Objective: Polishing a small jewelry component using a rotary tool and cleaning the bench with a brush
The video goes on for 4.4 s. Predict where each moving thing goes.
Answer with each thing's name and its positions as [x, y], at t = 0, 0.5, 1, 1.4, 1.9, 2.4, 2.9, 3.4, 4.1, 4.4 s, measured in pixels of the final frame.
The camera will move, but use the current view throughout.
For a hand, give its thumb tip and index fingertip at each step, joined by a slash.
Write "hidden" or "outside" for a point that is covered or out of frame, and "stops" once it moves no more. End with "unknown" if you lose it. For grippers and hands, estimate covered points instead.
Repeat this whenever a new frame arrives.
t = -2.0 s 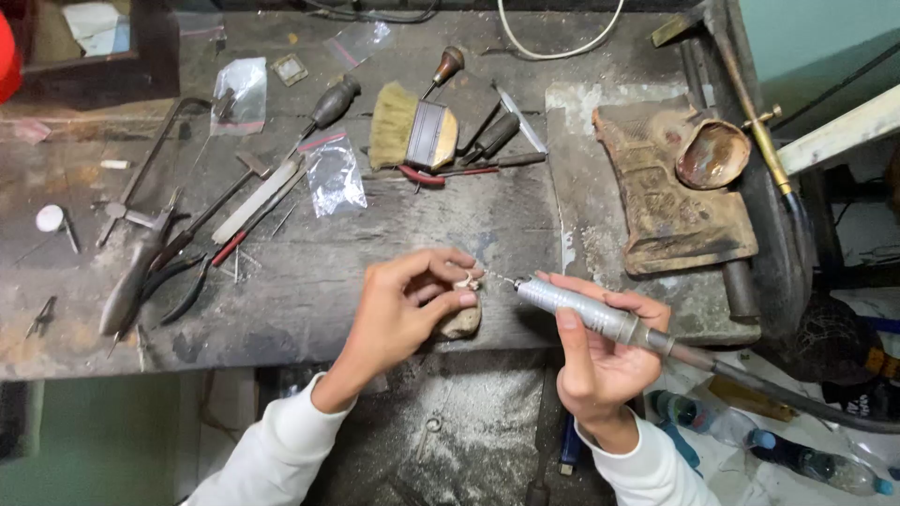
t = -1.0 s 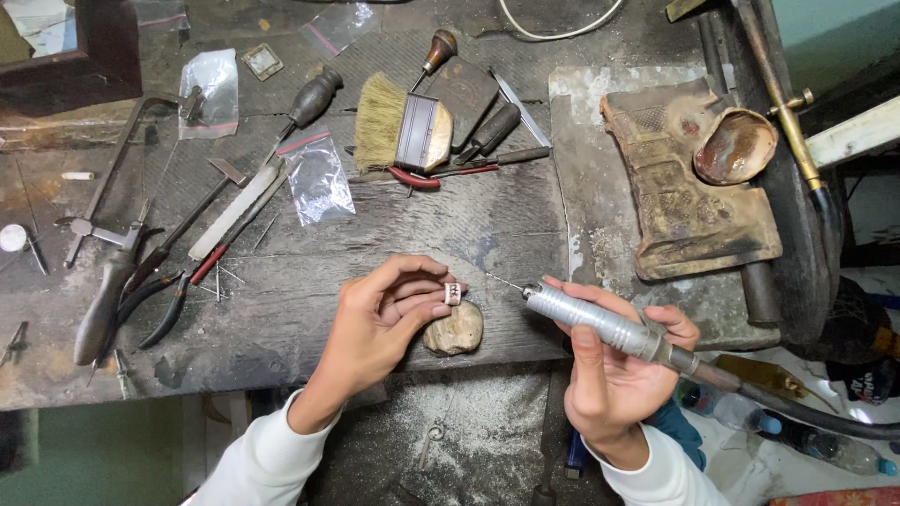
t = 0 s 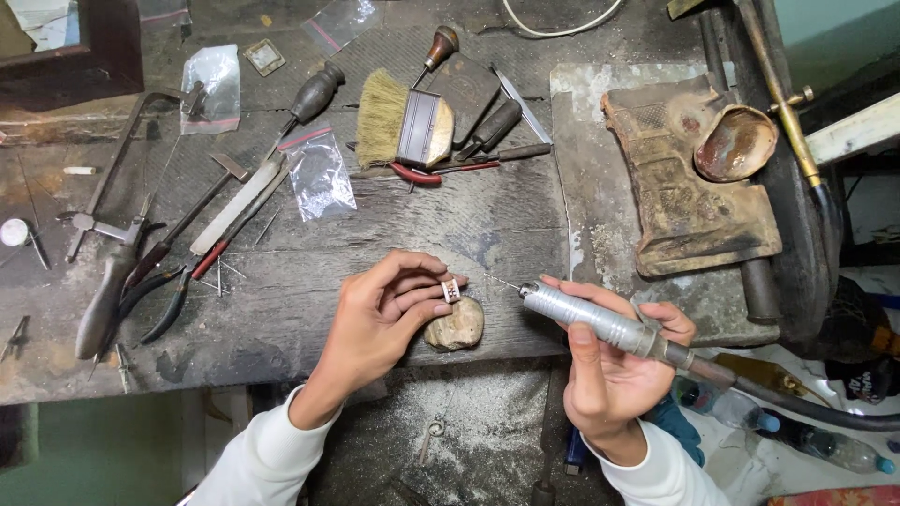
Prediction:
small silver ring: [450, 290] [452, 291] [462, 297] stops
silver rotary tool handpiece: [602, 320] [599, 323] [593, 335] [589, 347] [587, 350] stops
left hand: [446, 304]/[441, 277] [448, 307]/[438, 270] [452, 298]/[466, 289] [459, 308]/[460, 299] [456, 307]/[456, 307] [454, 305]/[455, 307] [455, 308]/[454, 306] [453, 304]/[455, 301] [452, 305]/[452, 308] [453, 306]/[451, 309]
right hand: [578, 325]/[636, 324] [572, 324]/[625, 319] [577, 345]/[615, 328] [569, 352]/[613, 343] [565, 354]/[608, 350] [561, 357]/[604, 350] [559, 355]/[603, 351] [562, 356]/[607, 352] [555, 354]/[603, 352] [553, 354]/[601, 352]

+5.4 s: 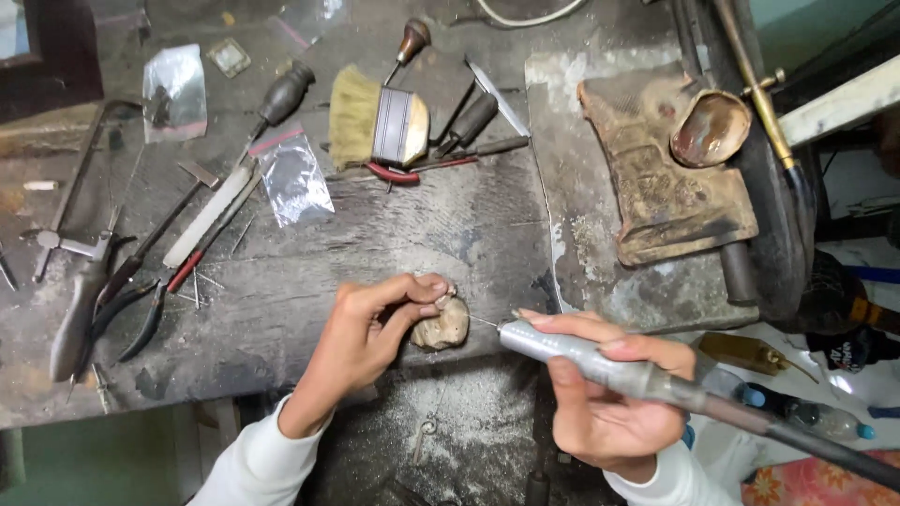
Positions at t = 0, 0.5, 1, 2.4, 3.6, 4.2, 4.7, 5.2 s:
silver rotary tool handpiece: [591, 363] [561, 338] [559, 338] [549, 339] [571, 348] [561, 340] [556, 347] [552, 352]
right hand: [554, 356]/[610, 352] [523, 335]/[571, 330] [519, 335]/[569, 329] [503, 338]/[545, 321] [536, 349]/[578, 338] [526, 342]/[568, 333] [508, 348]/[546, 329] [501, 351]/[537, 325]

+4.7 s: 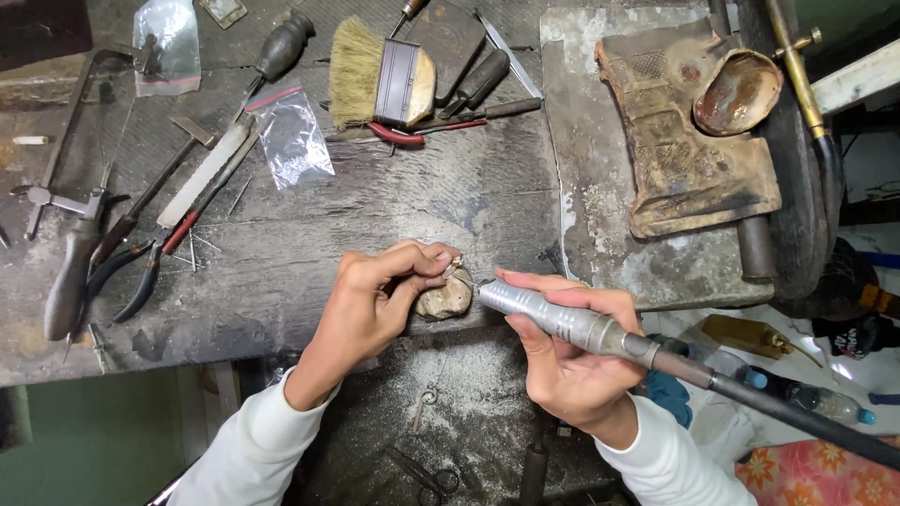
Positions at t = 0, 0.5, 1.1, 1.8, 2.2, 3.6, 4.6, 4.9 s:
small silver ring: [454, 264] [453, 265] [449, 261] [446, 264] [400, 253] [389, 251] [392, 253] [436, 248]
silver rotary tool handpiece: [565, 320] [561, 325] [603, 319] [608, 295] [599, 261] [563, 313] [584, 292] [595, 284]
flat pale sharpening stone strip: [204, 174] [204, 174] [204, 174] [204, 174] [204, 174] [418, 264] [200, 160] [200, 160]
left hand: [427, 274]/[438, 278] [431, 273]/[438, 278] [436, 269]/[433, 273] [438, 273]/[443, 255] [402, 262]/[403, 244] [394, 308]/[403, 292] [390, 262]/[402, 232] [435, 267]/[424, 215]
right hand: [515, 320]/[556, 301] [507, 323]/[546, 297] [558, 309]/[619, 315] [581, 296]/[639, 294] [574, 263]/[619, 251] [544, 323]/[584, 304] [567, 303]/[612, 283] [580, 294]/[621, 276]

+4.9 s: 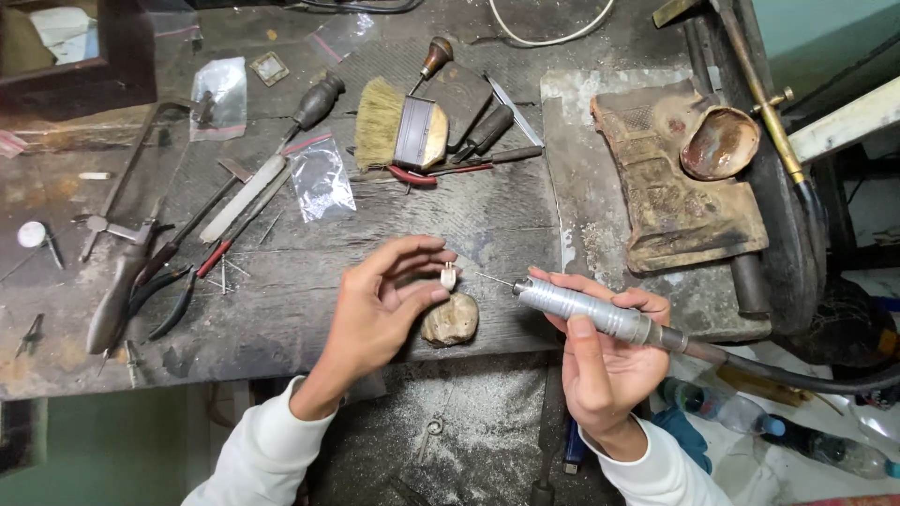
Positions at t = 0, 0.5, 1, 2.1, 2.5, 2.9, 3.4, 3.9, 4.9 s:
silver rotary tool handpiece: [593, 311] [592, 308] [592, 307] [586, 308] [576, 309] [574, 310] [573, 313] [573, 312] [582, 312]
right hand: [580, 319]/[618, 304] [581, 316]/[618, 301] [579, 316]/[617, 299] [574, 317]/[613, 298] [563, 319]/[599, 300] [562, 320]/[596, 301] [561, 321]/[597, 302] [560, 323]/[596, 301] [565, 317]/[606, 304]

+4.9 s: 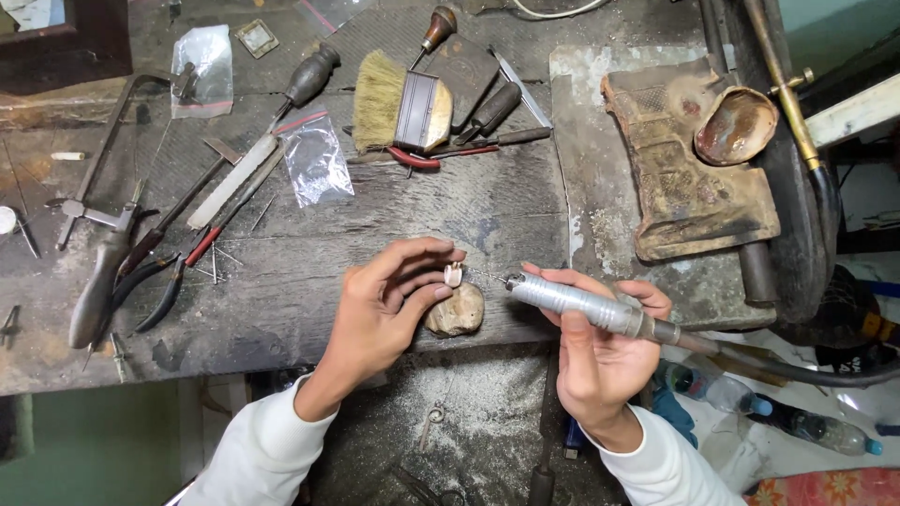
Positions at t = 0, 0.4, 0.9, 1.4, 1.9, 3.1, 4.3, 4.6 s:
silver rotary tool handpiece: [588, 306] [587, 319] [581, 318] [574, 328] [569, 335] [554, 354] [613, 346] [611, 343]
left hand: [448, 287]/[448, 252] [450, 290]/[462, 289] [447, 288]/[443, 298] [442, 289]/[447, 299] [440, 290]/[454, 291] [443, 289]/[449, 296] [448, 299]/[436, 271] [447, 296]/[437, 272]
right hand: [571, 311]/[612, 298] [570, 319]/[610, 310] [557, 319]/[599, 309] [529, 326]/[566, 309] [520, 332]/[550, 313] [493, 338]/[520, 319] [579, 340]/[636, 346] [575, 339]/[636, 344]

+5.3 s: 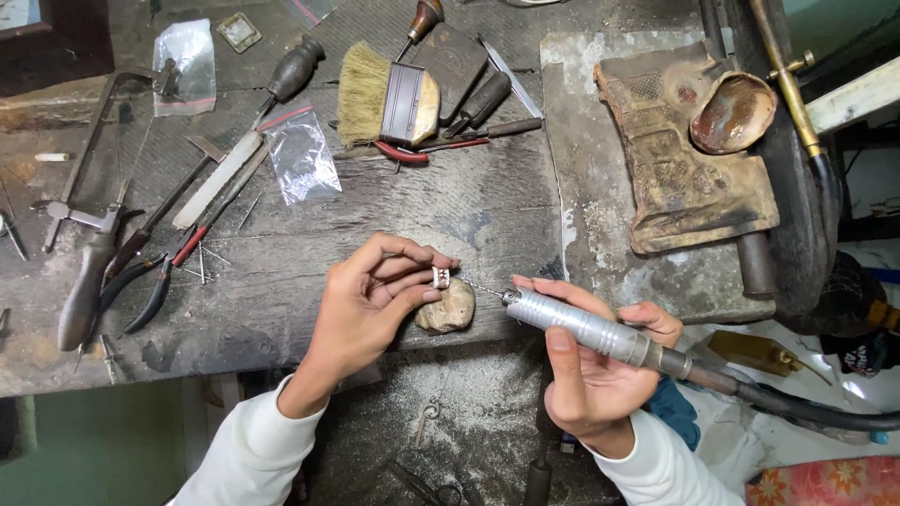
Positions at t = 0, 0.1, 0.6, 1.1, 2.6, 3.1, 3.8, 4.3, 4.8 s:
small silver ring: [440, 278] [440, 278] [438, 273] [430, 260] [451, 276] stops
silver rotary tool handpiece: [589, 329] [589, 329] [589, 326] [590, 329] [567, 330] [565, 331] [563, 335] [556, 348] [552, 351]
left hand: [434, 289]/[422, 264] [434, 289]/[422, 265] [434, 288]/[421, 259] [420, 270]/[433, 249] [439, 287]/[439, 287] stops
right hand: [558, 329]/[615, 329] [558, 330]/[615, 328] [557, 328]/[615, 322] [559, 330]/[615, 326] [530, 331]/[580, 328] [527, 333]/[575, 327] [523, 335]/[576, 332] [505, 336]/[546, 321] [499, 343]/[536, 326]

